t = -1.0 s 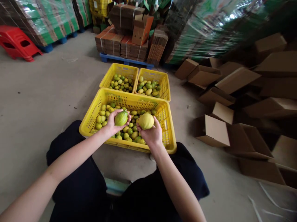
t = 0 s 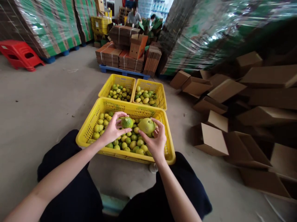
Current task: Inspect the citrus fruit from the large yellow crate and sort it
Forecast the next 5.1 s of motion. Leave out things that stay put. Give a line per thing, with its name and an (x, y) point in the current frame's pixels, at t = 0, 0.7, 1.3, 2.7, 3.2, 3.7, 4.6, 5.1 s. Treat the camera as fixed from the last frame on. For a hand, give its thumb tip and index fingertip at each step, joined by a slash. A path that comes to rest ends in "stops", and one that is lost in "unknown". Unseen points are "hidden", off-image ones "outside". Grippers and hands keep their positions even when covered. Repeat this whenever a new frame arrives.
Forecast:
green-yellow lemon: (127, 123) (124, 134) (121, 131) hidden hidden hidden hidden hidden
large yellow lemon: (146, 126) (136, 137) (133, 137) (126, 189) (152, 96) hidden hidden hidden
left hand: (132, 131)/(128, 118) (126, 129)/(127, 126) (121, 130)/(123, 126) (115, 142)/(113, 146) (115, 142)/(114, 146) (113, 142)/(112, 145) (114, 144)/(113, 146) (112, 141)/(112, 143)
right hand: (139, 133)/(151, 120) (128, 139)/(137, 131) (135, 140)/(135, 133) (118, 196)/(123, 192) (156, 110)/(156, 110) (143, 138)/(144, 135) (134, 131)/(133, 126) (169, 123)/(159, 122)

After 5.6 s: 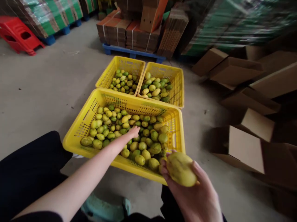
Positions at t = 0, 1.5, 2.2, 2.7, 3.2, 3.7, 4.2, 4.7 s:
large yellow lemon: (181, 170) (130, 159) (130, 161) (134, 168) (139, 153) (135, 148) (123, 153) (137, 141)
small green lemon: hidden (116, 145) (114, 150) (116, 148) (119, 141) (116, 136) (111, 138) (112, 133)
left hand: (139, 133)/(140, 129) (117, 151)/(120, 138) (117, 162)/(121, 141) (113, 159)/(119, 140) (117, 143)/(118, 131) (113, 145)/(118, 125) (119, 139)/(116, 133) (109, 123)/(121, 129)
right hand: (191, 161)/(178, 154) (119, 161)/(132, 148) (121, 162)/(129, 149) (121, 170)/(144, 154) (143, 146)/(141, 141) (126, 155)/(145, 135) (124, 145)/(126, 141) (143, 133)/(131, 132)

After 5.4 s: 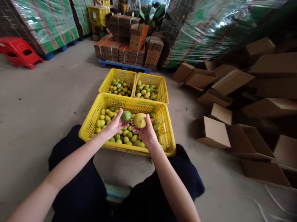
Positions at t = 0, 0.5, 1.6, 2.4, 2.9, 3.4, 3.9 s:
large yellow lemon: (140, 120) hidden (138, 123) (141, 131) (142, 130) (142, 128) (143, 127)
small green lemon: (126, 117) (129, 116) (127, 117) (126, 126) (122, 124) (122, 121) (126, 120)
left hand: (122, 108)/(130, 115) (131, 124)/(128, 109) (126, 113)/(128, 114) (125, 124)/(127, 123) (121, 121)/(122, 121) (121, 119)/(122, 117) (128, 116)/(129, 121)

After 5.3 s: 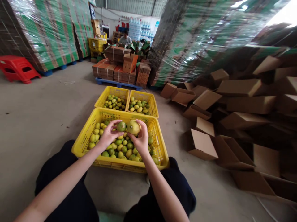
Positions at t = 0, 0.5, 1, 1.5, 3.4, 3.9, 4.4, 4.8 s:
large yellow lemon: (133, 128) (132, 125) (134, 134) (137, 134) (132, 162) (148, 103) hidden hidden
left hand: (125, 135)/(121, 122) (119, 125)/(119, 121) (126, 129)/(124, 128) (118, 123)/(120, 121) (107, 148)/(107, 151) stops
right hand: (128, 132)/(136, 121) (134, 130)/(138, 123) (133, 130)/(132, 130) (144, 126)/(138, 125) (133, 153)/(131, 153) (151, 113)/(149, 115) (141, 135)/(140, 136) (125, 141)/(127, 137)

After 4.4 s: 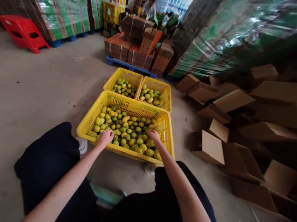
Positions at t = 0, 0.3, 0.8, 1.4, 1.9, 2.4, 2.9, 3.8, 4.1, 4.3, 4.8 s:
medium yellow lemon: hidden hidden hidden (153, 140) (153, 163) (148, 165) (153, 137) (147, 124) (150, 122) (150, 121) hidden
large pale green lemon: hidden hidden hidden hidden hidden hidden (139, 122) (134, 118) (135, 116) (139, 122) (141, 121)
left hand: (112, 132)/(112, 135) (112, 132)/(112, 135) (113, 133)/(113, 136) (116, 130)/(118, 130) (123, 129)/(120, 125) (122, 128)/(118, 126) (137, 114)/(143, 125) (138, 126)/(138, 109) (140, 125)/(136, 111) (141, 127)/(139, 114) (138, 124)/(140, 115)
right hand: (148, 127)/(148, 127) (131, 129)/(133, 126) (122, 125)/(125, 124) (153, 132)/(147, 136) (151, 169)/(144, 171) (142, 169)/(139, 171) (149, 140)/(153, 131) (142, 129)/(147, 118) (147, 124)/(153, 118) (147, 122)/(149, 115) (137, 122)/(138, 116)

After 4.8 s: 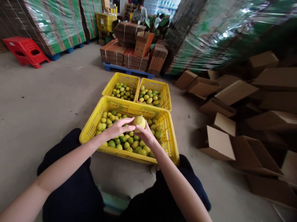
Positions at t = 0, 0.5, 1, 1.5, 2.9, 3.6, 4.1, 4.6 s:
medium yellow lemon: hidden hidden hidden (134, 128) (134, 123) (130, 125) (126, 128) (122, 122)
large pale green lemon: (139, 123) (135, 131) (138, 129) (145, 134) (151, 129) (149, 131) (145, 130) (145, 127)
left hand: (136, 128)/(138, 118) (132, 136)/(134, 113) (134, 141)/(134, 114) (136, 138)/(137, 119) (144, 127)/(137, 119) (130, 118)/(131, 118) (131, 117)/(133, 122) (121, 111)/(125, 114)
right hand: (135, 125)/(137, 119) (129, 134)/(133, 121) (131, 131)/(139, 121) (145, 139)/(139, 121) (144, 134)/(156, 124) (151, 124)/(147, 125) (151, 121)/(145, 122) (148, 118)/(144, 119)

